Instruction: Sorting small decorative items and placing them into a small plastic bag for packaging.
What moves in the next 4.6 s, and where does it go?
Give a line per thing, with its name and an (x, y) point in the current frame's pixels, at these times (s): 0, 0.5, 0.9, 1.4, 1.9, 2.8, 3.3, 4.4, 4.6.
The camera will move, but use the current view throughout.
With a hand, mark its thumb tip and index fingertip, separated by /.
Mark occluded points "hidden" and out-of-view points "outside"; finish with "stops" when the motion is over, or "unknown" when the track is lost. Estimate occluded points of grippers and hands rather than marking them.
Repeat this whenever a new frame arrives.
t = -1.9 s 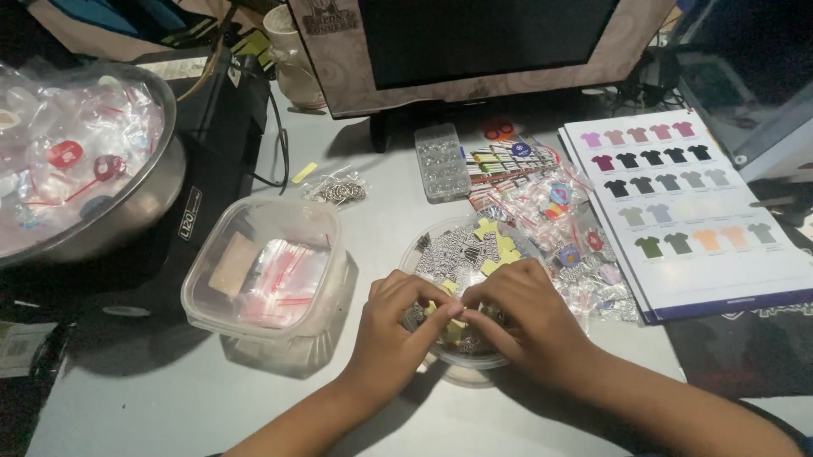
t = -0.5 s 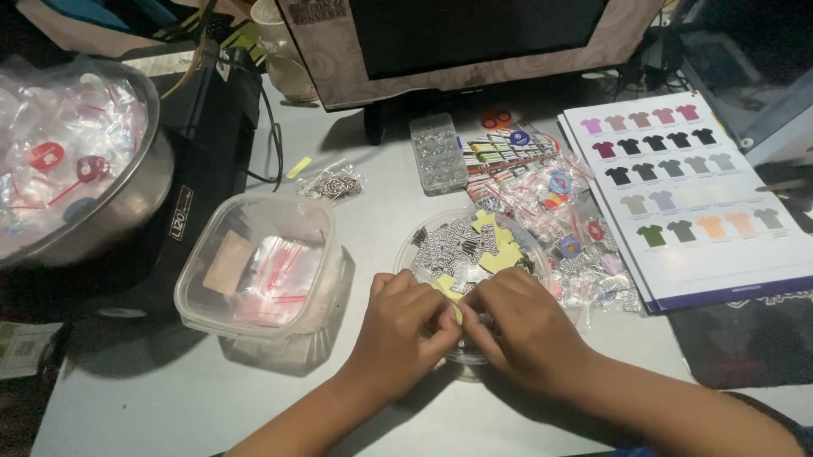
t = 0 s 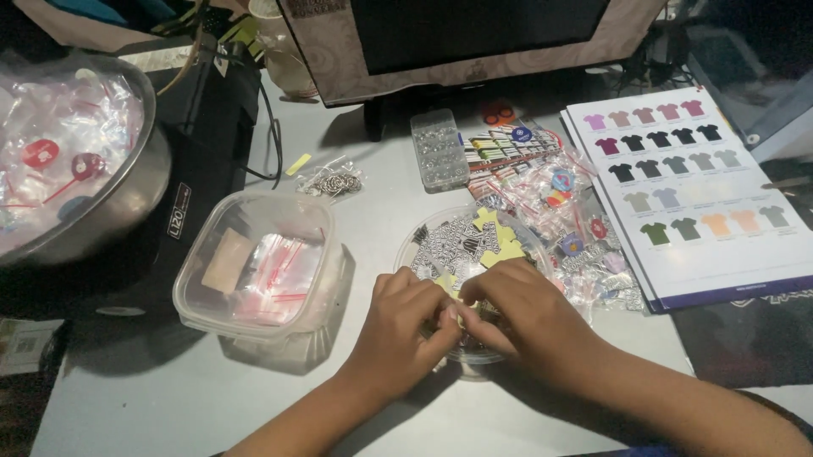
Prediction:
small clear zip bag with red seal: (459, 302) (462, 283) (464, 285) (464, 288) (460, 292) (450, 294) (458, 301) (460, 290) (459, 294)
left hand: (453, 314)/(443, 326) (454, 313)/(440, 326) (461, 315)/(440, 331) (466, 317)/(447, 327) (452, 310)/(465, 269) (436, 283)/(430, 282) (450, 295)/(434, 285) (452, 307)/(440, 320) (449, 312)/(440, 321)
right hand: (458, 312)/(472, 307) (464, 315)/(478, 323) (466, 318)/(489, 331) (467, 312)/(477, 319) (470, 301)/(467, 314) (471, 292)/(455, 286) (468, 297)/(468, 292) (463, 306)/(461, 313) (460, 312)/(462, 319)

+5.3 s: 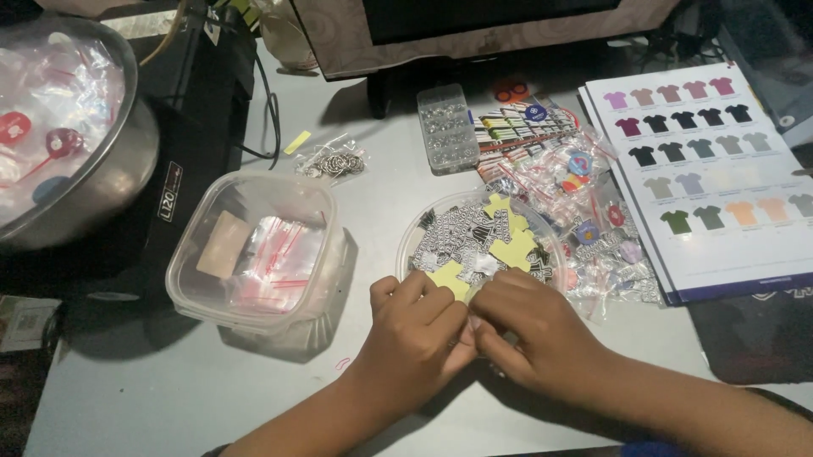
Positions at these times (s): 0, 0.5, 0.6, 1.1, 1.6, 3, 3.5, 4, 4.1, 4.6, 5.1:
small clear zip bag with red seal: (471, 308) (470, 307) (469, 299) (468, 283) (462, 281) (468, 285) (472, 304) (468, 298) (466, 293) (468, 289) (461, 281)
left hand: (468, 314)/(448, 336) (464, 315)/(437, 327) (489, 345)/(461, 277) (478, 304)/(467, 252) (476, 295)/(456, 253) (468, 302)/(464, 274) (468, 297)/(463, 294) (460, 296)/(463, 293) (456, 292)/(459, 290) (466, 307)/(456, 289) (479, 316)/(470, 259)
right hand: (473, 321)/(495, 334) (478, 308)/(493, 313) (487, 294)/(487, 291) (491, 279)/(490, 271) (486, 287)/(483, 273) (486, 296)/(472, 276) (491, 297)/(473, 289) (488, 293)/(477, 288) (492, 290)/(479, 278) (489, 279)/(491, 264) (488, 296)/(478, 282)

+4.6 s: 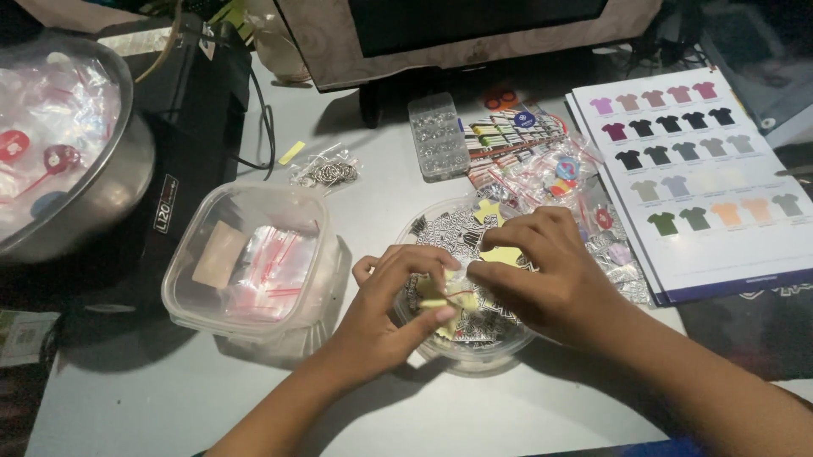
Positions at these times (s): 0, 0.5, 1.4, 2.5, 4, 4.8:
small clear zip bag with red seal: (455, 292) (450, 284) (456, 285) (452, 291) (447, 277) (460, 270)
left hand: (453, 309)/(444, 292) (467, 318)/(458, 262) (453, 303)/(451, 280) (456, 312)/(457, 274) (454, 299)/(438, 265) (462, 293)/(455, 253)
right hand: (478, 281)/(478, 267) (476, 298)/(465, 285) (467, 307)/(467, 292) (460, 311)/(458, 284) (490, 281)/(473, 263) (505, 270)/(510, 273)

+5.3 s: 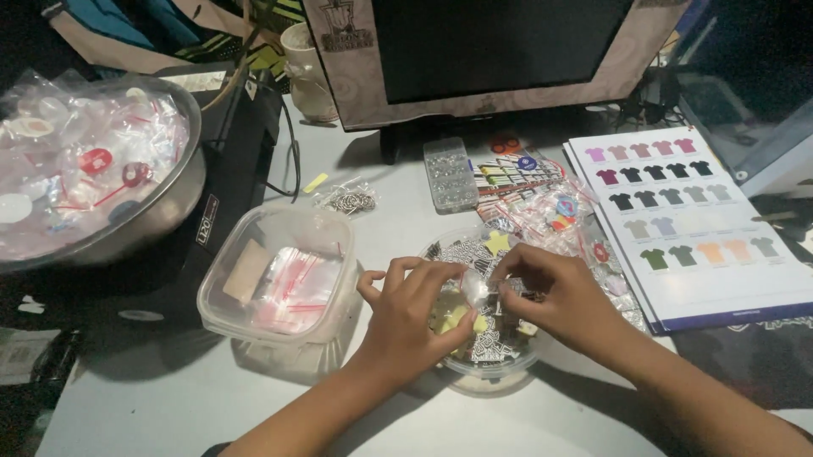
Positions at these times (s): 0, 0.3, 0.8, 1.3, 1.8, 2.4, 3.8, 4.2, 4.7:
small clear zip bag with red seal: (465, 292) (468, 291) (478, 296) (485, 297) (478, 296) (485, 304) (495, 311) (489, 304) (482, 291)
black-and-white patterned shirt-shaped sticker: (498, 288) (494, 293) (500, 294) (498, 293) (508, 289) (505, 304) (522, 301) (511, 297) hidden
left hand: (471, 313)/(464, 275) (470, 310)/(469, 272) (478, 305)/(481, 278) (487, 310)/(489, 286) (480, 303)/(479, 275) (485, 312)/(487, 283) (497, 320)/(500, 292) (496, 317)/(490, 286) (501, 328)/(502, 302)
right hand: (500, 291)/(497, 285) (492, 295)/(496, 260) (489, 307)/(495, 304) (487, 309)/(509, 307) (489, 302)/(506, 302) (490, 316)/(512, 315) (490, 317)/(500, 311) (486, 308)/(502, 304) (490, 324)/(503, 313)

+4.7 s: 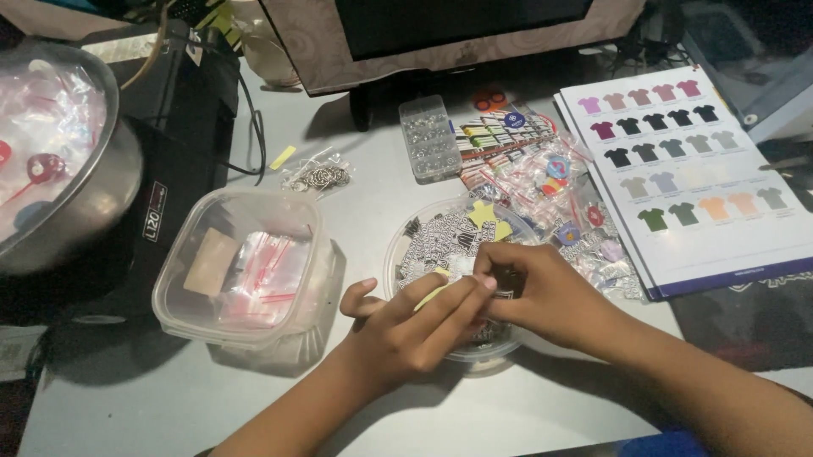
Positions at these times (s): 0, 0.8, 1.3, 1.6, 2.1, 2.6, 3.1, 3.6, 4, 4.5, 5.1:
small clear zip bag with red seal: (464, 273) (468, 290) (459, 280) (459, 278) (461, 273) (463, 284) (439, 270) (437, 272) (445, 272) (454, 277) (456, 281)
left hand: (484, 316)/(485, 287) (482, 308)/(467, 271) (435, 272)/(443, 254) (445, 281)/(446, 268) (451, 285)/(446, 248) (475, 303)/(474, 273) (453, 287)/(439, 247) (452, 291)/(443, 244) (456, 292)/(442, 246) (462, 299)/(451, 253) (469, 307)/(458, 259)
right hand: (475, 306)/(489, 295) (470, 291)/(479, 292) (470, 286)/(468, 269) (472, 284)/(474, 279) (473, 282)/(474, 273) (468, 290)/(475, 271) (473, 268)/(476, 239) (494, 262)/(492, 260) (480, 266)/(473, 260) (474, 267)/(474, 263) (476, 283)/(474, 248)

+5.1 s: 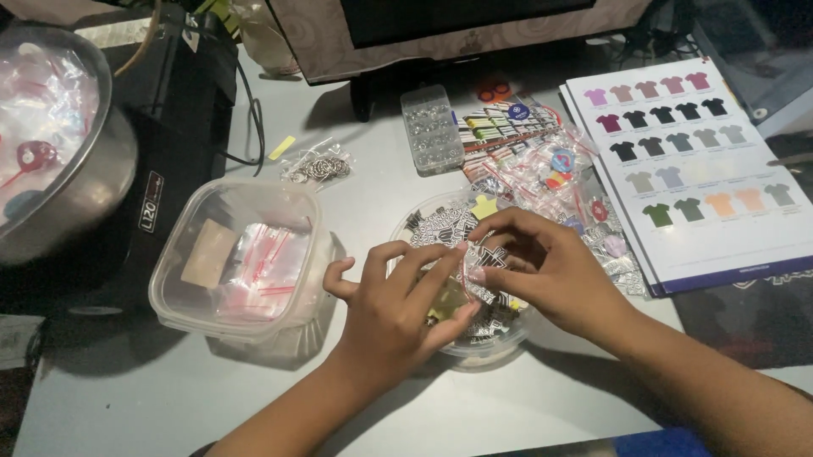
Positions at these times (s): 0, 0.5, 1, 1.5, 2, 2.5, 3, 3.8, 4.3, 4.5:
black-and-white patterned shirt-shaped sticker: hidden hidden hidden (455, 263) (457, 275) stops
black-and-white patterned shirt-shaped sticker: (484, 261) (487, 274) (486, 275) (465, 263) (463, 275) stops
left hand: (471, 302)/(460, 253) (482, 301)/(466, 263) (486, 301)/(467, 261) (438, 274)/(429, 224) (439, 276)/(432, 273) (436, 272)/(435, 261) (447, 277)/(441, 264) stops
right hand: (478, 277)/(476, 242) (469, 280)/(478, 285) (468, 287)/(477, 292) (474, 270)/(492, 266) (475, 280)/(494, 274) (473, 299)/(466, 279) (471, 297)/(475, 290) (475, 287)/(486, 288) (473, 291)/(467, 280) (475, 288)/(467, 280)

